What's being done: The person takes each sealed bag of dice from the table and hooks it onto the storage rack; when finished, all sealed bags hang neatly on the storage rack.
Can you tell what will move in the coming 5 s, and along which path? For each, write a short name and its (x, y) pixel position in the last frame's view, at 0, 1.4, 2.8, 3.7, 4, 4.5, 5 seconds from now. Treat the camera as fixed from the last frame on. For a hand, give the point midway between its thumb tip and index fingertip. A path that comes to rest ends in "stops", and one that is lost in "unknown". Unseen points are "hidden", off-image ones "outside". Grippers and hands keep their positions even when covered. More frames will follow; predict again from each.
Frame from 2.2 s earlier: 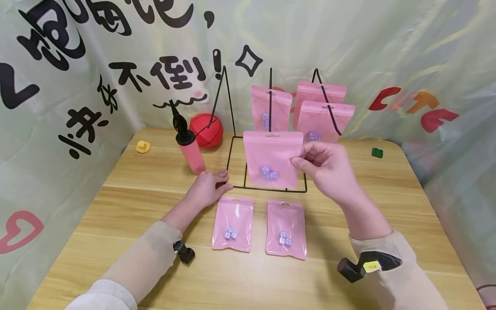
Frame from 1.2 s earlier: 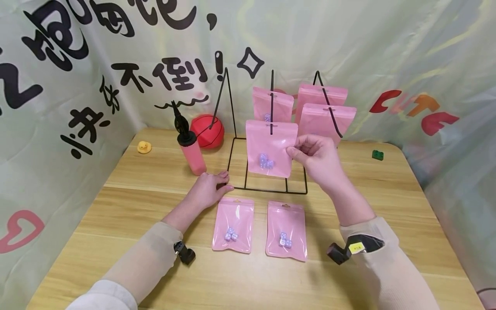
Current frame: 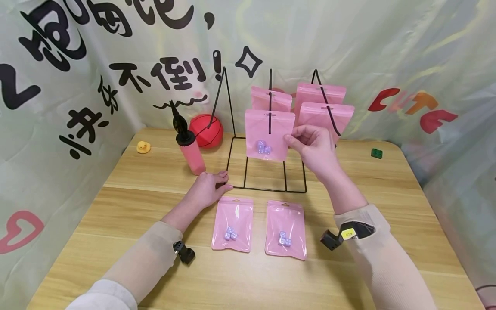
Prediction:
right hand: (290, 137) (305, 181) (306, 186) stops

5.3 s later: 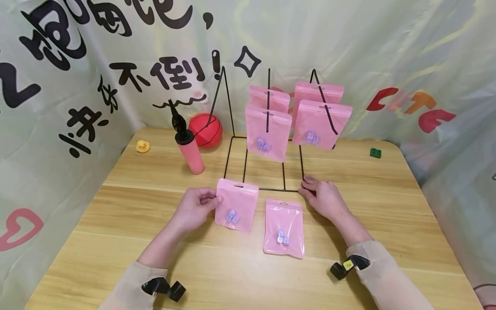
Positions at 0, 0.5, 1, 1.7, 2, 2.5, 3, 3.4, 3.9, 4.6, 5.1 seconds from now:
pink sealed bag of dice: (236, 205) (228, 184) (213, 161) (209, 145) (212, 138) (217, 123) (218, 116) stops
left hand: (225, 201) (216, 184) (198, 158) (196, 139) (200, 134) (206, 121) (208, 114) (208, 114) (206, 131) (232, 182) (257, 208)

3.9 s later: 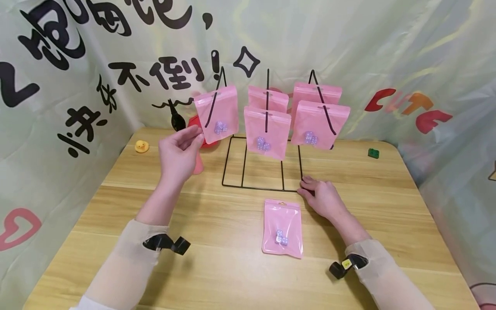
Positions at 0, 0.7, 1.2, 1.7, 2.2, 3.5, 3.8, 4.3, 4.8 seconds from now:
pink sealed bag of dice: (283, 228) (283, 228) (283, 228) (283, 228) (283, 228) (264, 195) (253, 184) (232, 172) (210, 154)
left hand: (205, 131) (231, 182) (256, 208) (270, 219) (274, 221) (251, 191) (239, 181) (216, 170) (195, 154)

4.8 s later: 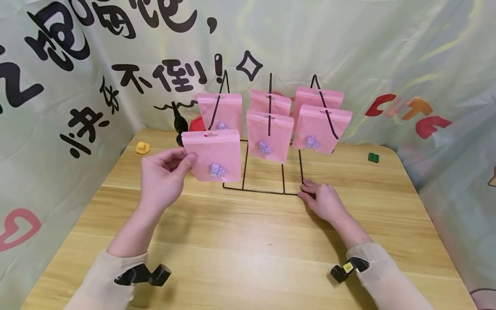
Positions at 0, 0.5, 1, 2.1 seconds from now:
pink sealed bag of dice: (212, 156) (212, 150) (215, 140) (217, 129)
left hand: (197, 156) (198, 147) (202, 138) (203, 129)

